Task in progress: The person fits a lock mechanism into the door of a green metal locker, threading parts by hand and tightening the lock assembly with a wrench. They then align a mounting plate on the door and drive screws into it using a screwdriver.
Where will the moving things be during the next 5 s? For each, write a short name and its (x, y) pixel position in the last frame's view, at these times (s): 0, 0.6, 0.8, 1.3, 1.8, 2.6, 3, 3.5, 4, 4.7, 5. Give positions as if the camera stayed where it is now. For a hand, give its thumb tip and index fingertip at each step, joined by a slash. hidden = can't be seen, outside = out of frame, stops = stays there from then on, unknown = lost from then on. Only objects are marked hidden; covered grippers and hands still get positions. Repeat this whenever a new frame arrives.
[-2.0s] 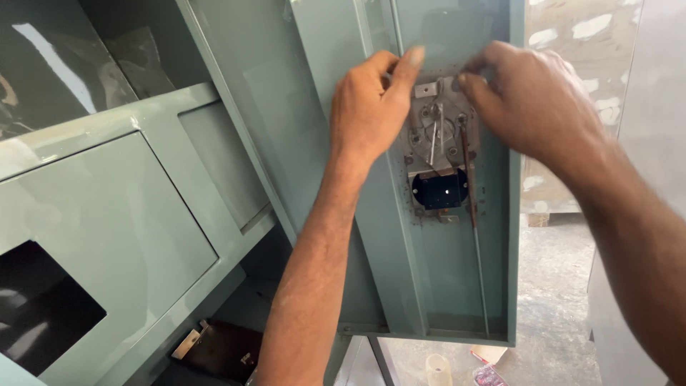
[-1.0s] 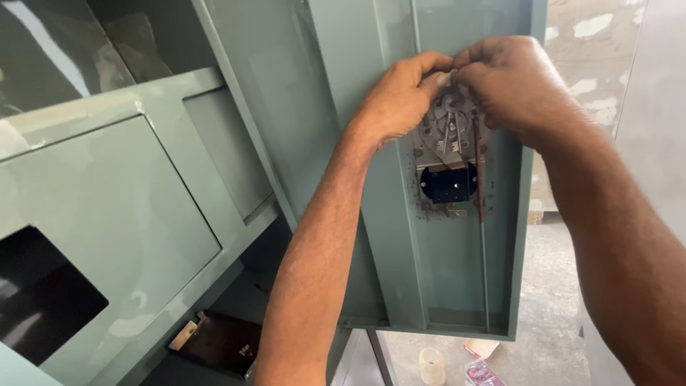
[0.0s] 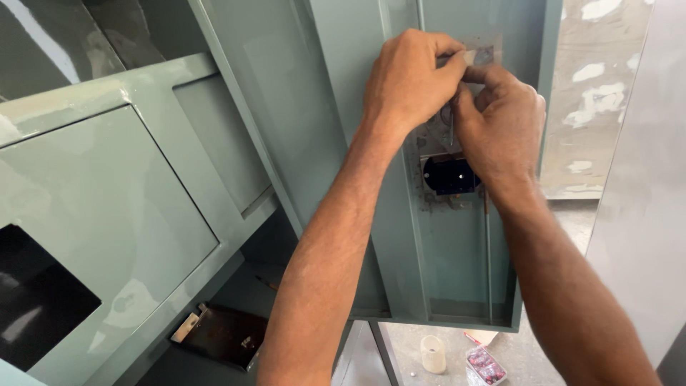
bunch of silver keys: (450, 124) (449, 122) hidden hidden hidden hidden hidden hidden hidden (257, 341) (257, 341)
small metal nut: hidden hidden hidden hidden hidden hidden hidden hidden hidden (262, 363) (324, 337)
left hand: (461, 56)/(461, 49) (444, 53)/(449, 52) (445, 58)/(454, 50) (439, 58)/(440, 63) (428, 69)/(446, 52) (410, 51)/(442, 45) (415, 50)/(415, 57) (427, 48)/(416, 54) unknown
right hand: (460, 86)/(461, 77) (448, 88)/(453, 85) (442, 95)/(450, 90) (429, 96)/(432, 80) (440, 92)/(446, 75) (436, 79)/(452, 78) (443, 81)/(458, 81) (427, 82)/(438, 86) (328, 294)/(328, 298) (301, 321)/(296, 325) (339, 351)/(332, 329)

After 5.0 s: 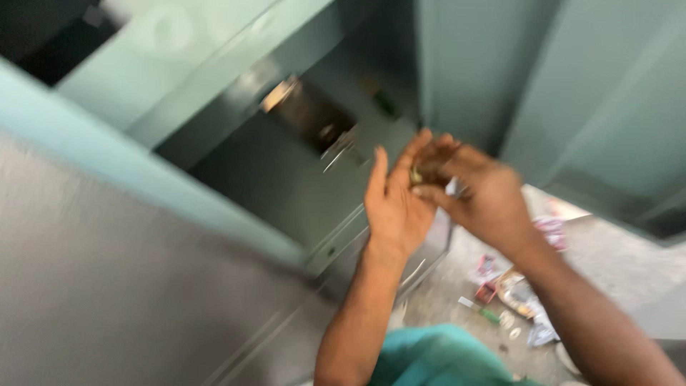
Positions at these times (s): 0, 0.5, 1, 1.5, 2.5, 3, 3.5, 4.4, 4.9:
small metal nut: (418, 175) (505, 119) outside hidden hidden hidden hidden hidden hidden
left hand: (375, 153)/(426, 136) outside outside unknown
right hand: (430, 195)/(430, 169) outside outside outside unknown

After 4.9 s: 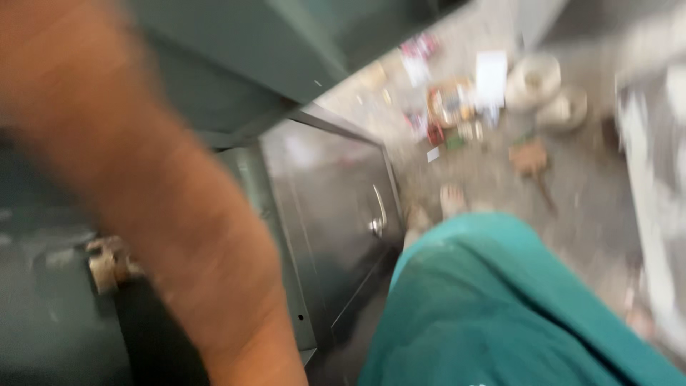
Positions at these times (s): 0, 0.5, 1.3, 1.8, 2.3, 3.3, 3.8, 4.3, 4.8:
silver open-ended wrench: hidden hidden hidden (528, 175) (517, 193) (594, 122) outside hidden hidden
wooden mallet: (532, 163) (532, 163) (533, 169) (507, 176) (507, 176) (507, 176) hidden hidden hidden

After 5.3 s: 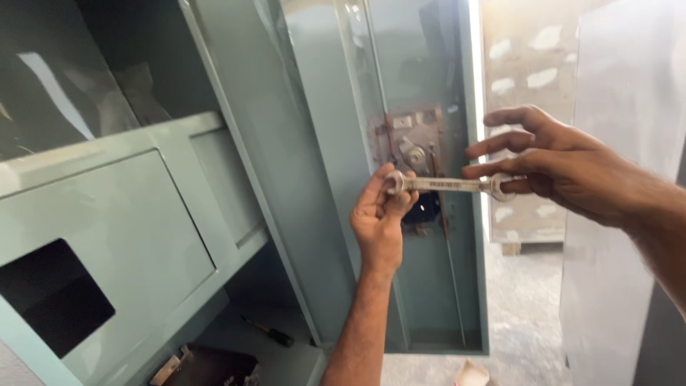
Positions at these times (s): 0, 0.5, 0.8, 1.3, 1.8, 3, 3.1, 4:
silver open-ended wrench: (449, 184) (439, 175) (461, 138) (446, 141) (437, 190) (432, 140) (449, 129) (452, 164)
left hand: (404, 191)/(392, 165) (409, 189)/(392, 159) (434, 180)/(412, 156) (418, 175)/(407, 158) (415, 179)/(406, 161) (422, 208)/(408, 191) (438, 226)/(423, 201) (412, 207)/(406, 193)
right hand: (507, 157)/(486, 124) (474, 187)/(464, 177) (477, 130)/(479, 126) (464, 131)/(464, 126) (437, 199)/(441, 191) (435, 142)/(429, 132) (465, 114)/(452, 118) (457, 172)/(467, 163)

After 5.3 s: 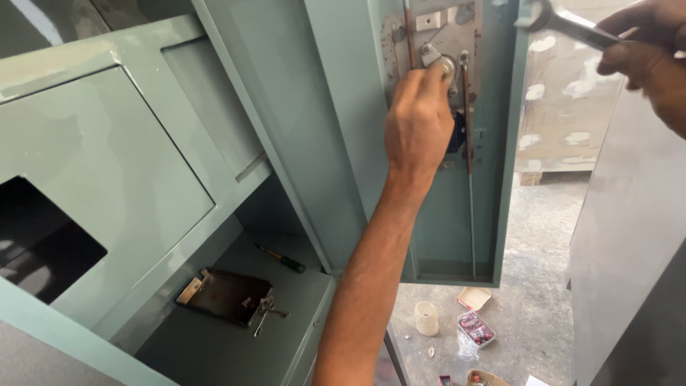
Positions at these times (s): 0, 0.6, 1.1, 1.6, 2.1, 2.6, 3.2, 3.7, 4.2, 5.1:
small metal nut: (445, 69) (450, 67) (454, 70) (454, 70) (458, 70) (461, 67) (477, 68) (476, 68) (465, 67) (492, 63)
silver open-ended wrench: (587, 33) (558, 8) (496, 27) (490, 33) (416, 106) (531, 50) (478, 33) (496, 103) (467, 122) (506, 23)
left hand: (449, 75)/(444, 61) (457, 78)/(442, 72) (471, 96)/(454, 79) (470, 156)/(459, 152) (369, 167)/(374, 158) (451, 155)/(472, 160) (455, 162)/(464, 161) (460, 166)/(473, 163) (453, 165)/(474, 157) (460, 162)/(473, 160)
right hand: (618, 55)/(616, 44) (593, 10)/(588, 12) (523, 14)/(538, 8) (511, 36)/(533, 20) (421, 118)/(403, 129) (561, 36)/(545, 28) (514, 17)/(518, 6) (503, 117)/(518, 130) (469, 140)/(456, 148) (543, 26)/(560, 25)

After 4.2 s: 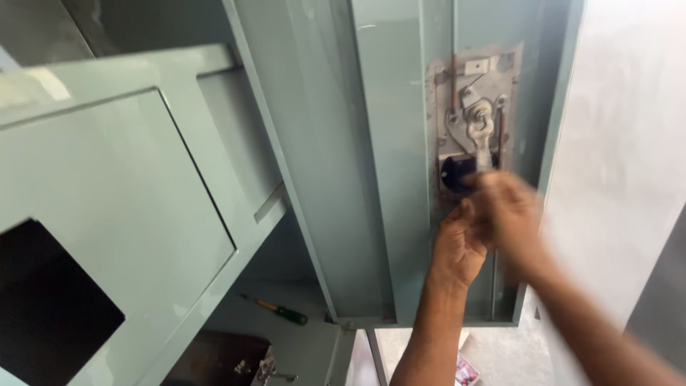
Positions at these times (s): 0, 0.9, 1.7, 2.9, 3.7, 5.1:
small metal nut: (481, 112) (488, 110) (486, 113) (497, 113) (488, 121) (491, 113)
silver open-ended wrench: (485, 161) (501, 77) (509, 146) (534, 93) (549, 128) (534, 99)
left hand: (465, 202)/(483, 194) (468, 200)/(479, 198) (469, 199)/(483, 200) stops
right hand: (489, 178)/(473, 186) (536, 81)/(548, 81) (518, 155)/(507, 180) (540, 81)/(541, 73) (555, 146)/(586, 140) (558, 95)/(582, 93)

